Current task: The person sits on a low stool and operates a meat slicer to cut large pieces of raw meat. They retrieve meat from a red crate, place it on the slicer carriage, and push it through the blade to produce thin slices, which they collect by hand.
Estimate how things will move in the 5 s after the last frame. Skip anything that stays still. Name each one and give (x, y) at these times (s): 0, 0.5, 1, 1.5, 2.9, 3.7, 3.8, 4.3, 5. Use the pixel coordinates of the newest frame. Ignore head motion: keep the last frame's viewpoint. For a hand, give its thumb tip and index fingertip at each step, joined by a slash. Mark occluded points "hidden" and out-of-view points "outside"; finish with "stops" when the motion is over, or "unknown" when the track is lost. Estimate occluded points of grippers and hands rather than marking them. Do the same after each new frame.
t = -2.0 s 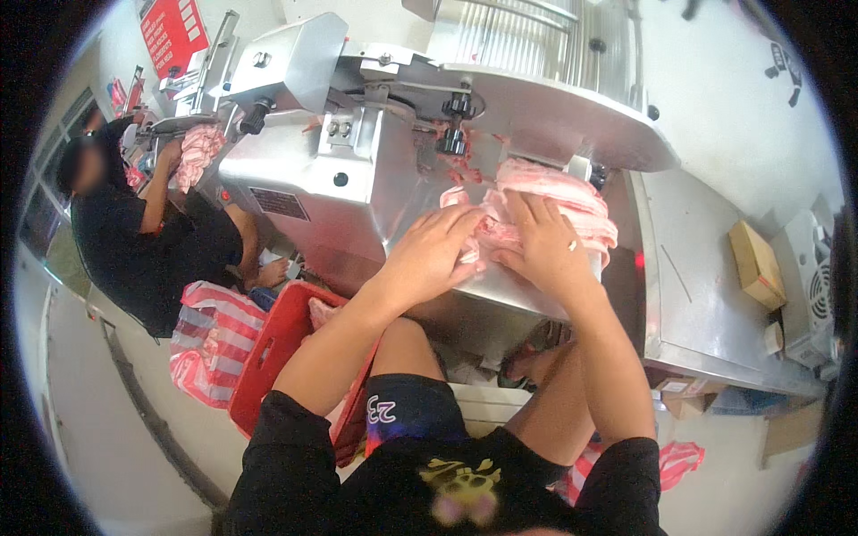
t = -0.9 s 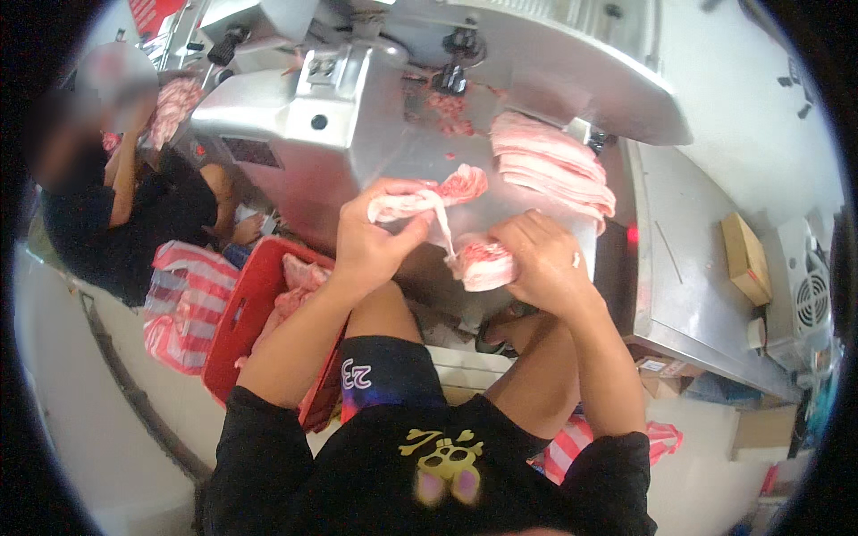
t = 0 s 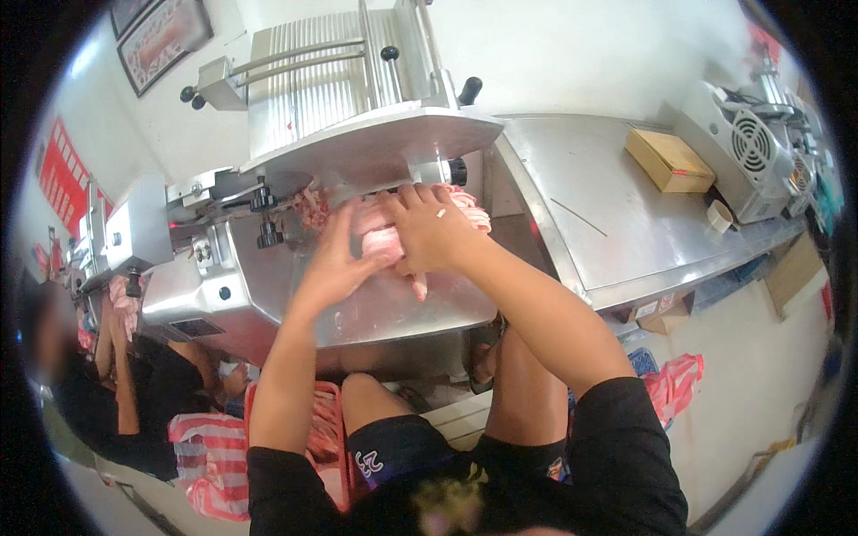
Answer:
stack of thin meat slices: (418, 225) (425, 237) (418, 277) (519, 361) (642, 431) (638, 425) (635, 422) (671, 410) (656, 408)
red and white striped plastic bag: (673, 389) (673, 389) (673, 389) (673, 389) (668, 394) (656, 411) (648, 413) (655, 412) (667, 407)
left hand: (385, 255)/(355, 204) (398, 256)/(377, 202) (378, 352)/(404, 353) (479, 363)/(504, 328) (615, 445)/(617, 416) (627, 470)/(636, 445) (626, 466)/(635, 441) (624, 437)/(625, 417) (625, 429)/(622, 410)
right hand: (403, 269)/(387, 196) (423, 277)/(419, 196) (413, 312)/(396, 229) (494, 403)/(539, 305) (641, 415)/(613, 408) (613, 409)/(628, 394) (621, 397)/(631, 386) (672, 421)/(686, 408) (649, 428)/(659, 412)

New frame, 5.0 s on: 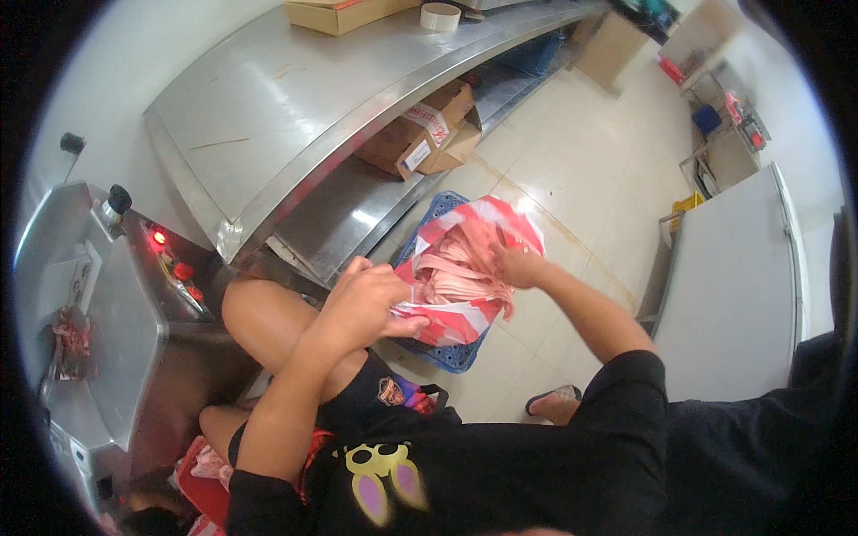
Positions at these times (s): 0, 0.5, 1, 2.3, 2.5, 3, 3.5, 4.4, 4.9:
stack of thin meat slices: (459, 272) (467, 285) (468, 276) (450, 284) (440, 285) (444, 272) (444, 272) hidden hidden
red and white striped plastic bag: (466, 268) (471, 270) (481, 268) (476, 271) (474, 273) (477, 265) (486, 252) (417, 258) (417, 258)
left hand: (420, 328)/(400, 308) (419, 330)/(400, 312) (421, 337)/(400, 320) (432, 340)/(410, 321) (431, 340)/(410, 321) (433, 340)/(425, 314) (441, 341)/(433, 315) (300, 411)/(275, 361) (258, 442)/(246, 419)
right hand: (494, 277)/(497, 252) (518, 306)/(510, 269) (512, 268)/(509, 259) (467, 263)/(470, 239) (463, 253)/(475, 223) (480, 227)/(483, 212) (542, 211)/(545, 193) (264, 252)/(207, 217) unknown

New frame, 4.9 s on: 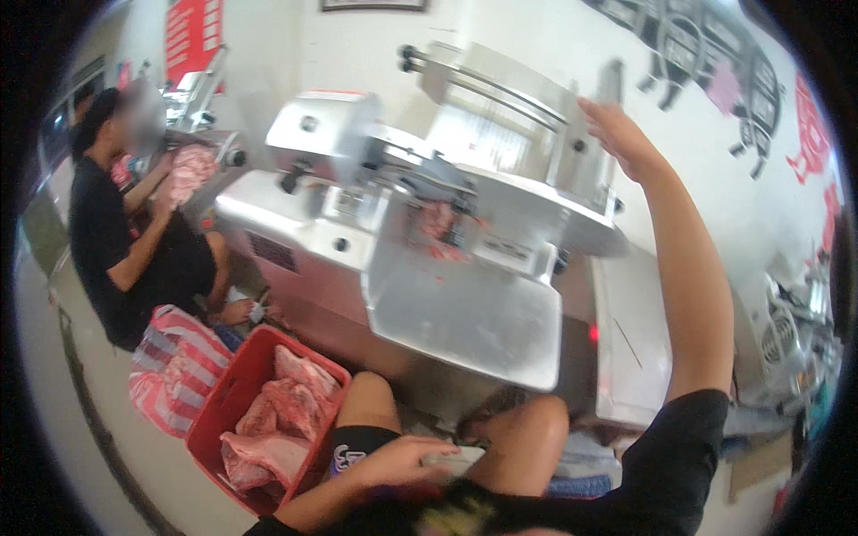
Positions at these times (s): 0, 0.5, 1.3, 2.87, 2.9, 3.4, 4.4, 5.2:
slicer clamp arm with two metal rods: (483, 88) (367, 54) stops
left hand: (446, 469)/(458, 451) (465, 433)/(477, 410) (424, 340)/(422, 311) (433, 323)/(426, 320) (433, 324)/(426, 320) (428, 325)/(426, 322) (440, 322)/(438, 316) (447, 322)/(441, 319)
right hand: (584, 101)/(587, 111) (507, 113)/(531, 92) (563, 131)/(567, 129) (547, 241)/(541, 245) (546, 241)/(541, 245) (544, 242)/(542, 245) (598, 250)/(595, 245) (545, 213)/(566, 205)

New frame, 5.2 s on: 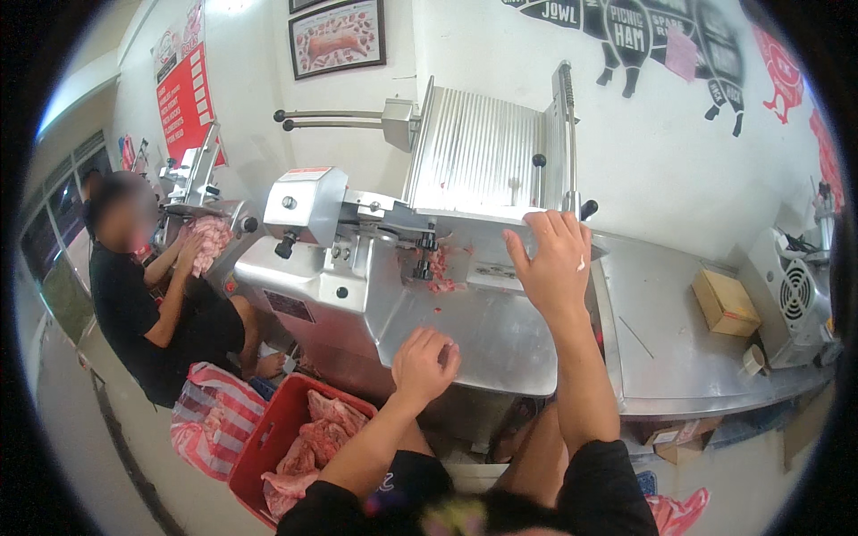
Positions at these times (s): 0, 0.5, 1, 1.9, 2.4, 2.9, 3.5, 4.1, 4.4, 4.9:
pork slab with smooth pale skin: hidden hidden hidden (301, 443) (313, 486) (311, 445) (319, 456) stops
reddish pork chunk with white fat edge: hidden hidden hidden (279, 498) (279, 498) (279, 498) (292, 495) (309, 498) (299, 485) (286, 456)
left hand: (452, 348)/(446, 346) (450, 362)/(446, 359) (454, 362)/(453, 351) (456, 369)/(447, 351) (310, 478)/(281, 483) (335, 448)/(330, 446) (293, 499)/(273, 500) (290, 485)/(284, 496) (282, 477)/(290, 481) (308, 473)/(281, 466)
right hand: (513, 235)/(531, 224) (513, 367)/(527, 336) (503, 383)/(510, 355) (520, 368)/(526, 343) (531, 352)/(540, 332) (540, 344)/(546, 327) (545, 345)/(553, 329) (537, 351)/(544, 334) (534, 352)/(541, 334) (542, 354)/(549, 337)

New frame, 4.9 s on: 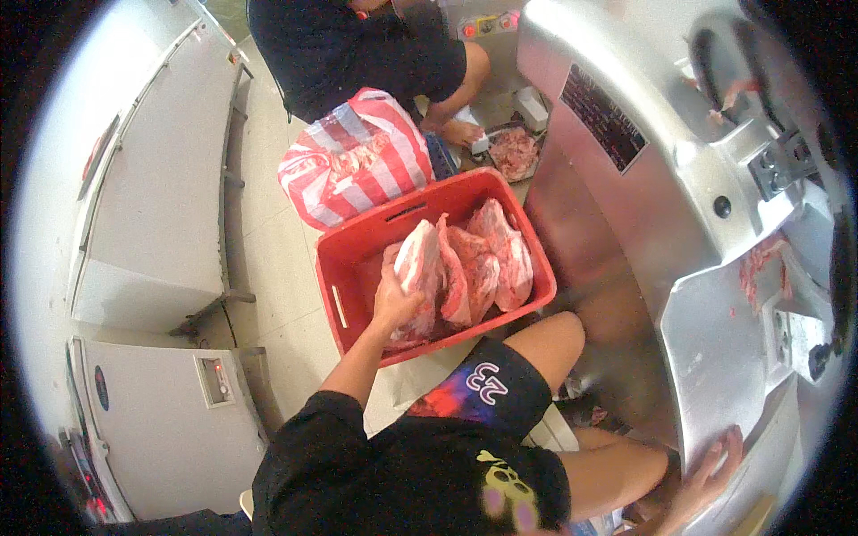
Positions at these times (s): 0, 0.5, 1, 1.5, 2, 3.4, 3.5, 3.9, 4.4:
pork slab with smooth pale skin: (452, 272) (452, 272) (452, 272) (444, 274) (416, 286) (407, 269) stops
reddish pork chunk with white fat edge: (416, 271) (348, 230) (371, 280) (363, 284) stops
left hand: (422, 293)/(397, 262) (344, 265)/(316, 226) (356, 259)/(343, 237) (466, 290)/(449, 275) (399, 293)/(386, 277) (479, 220)/(471, 218) (505, 216)/(503, 223) (515, 227)/(513, 231) (493, 269)/(494, 256)

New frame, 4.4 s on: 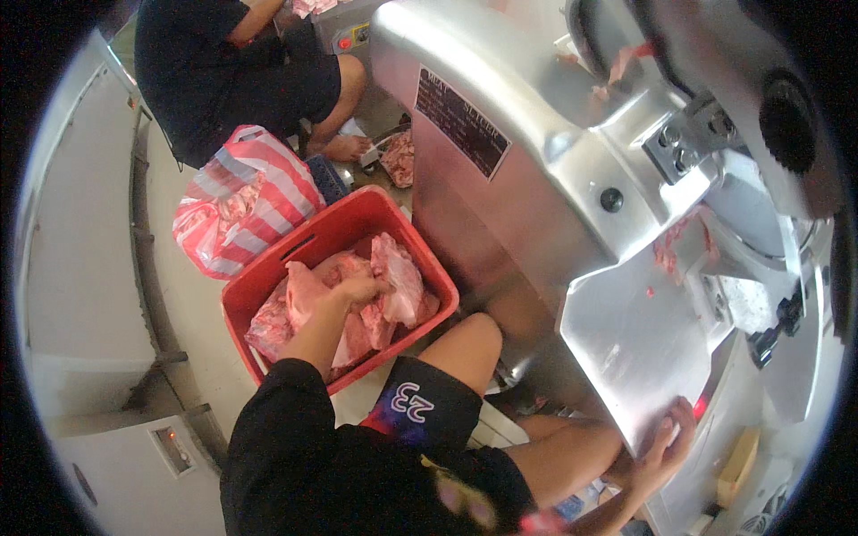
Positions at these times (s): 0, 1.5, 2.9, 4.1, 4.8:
pink fatty pork chunk: (398, 279) (395, 299) hidden hidden hidden
large broad pork slab: (369, 311) (332, 315) outside hidden hidden
left hand: (393, 286)/(393, 272) (288, 312)/(293, 297) (272, 384)/(282, 298) unknown
right hand: (670, 421)/(675, 411) (672, 419)/(673, 408) (497, 453)/(519, 346) unknown

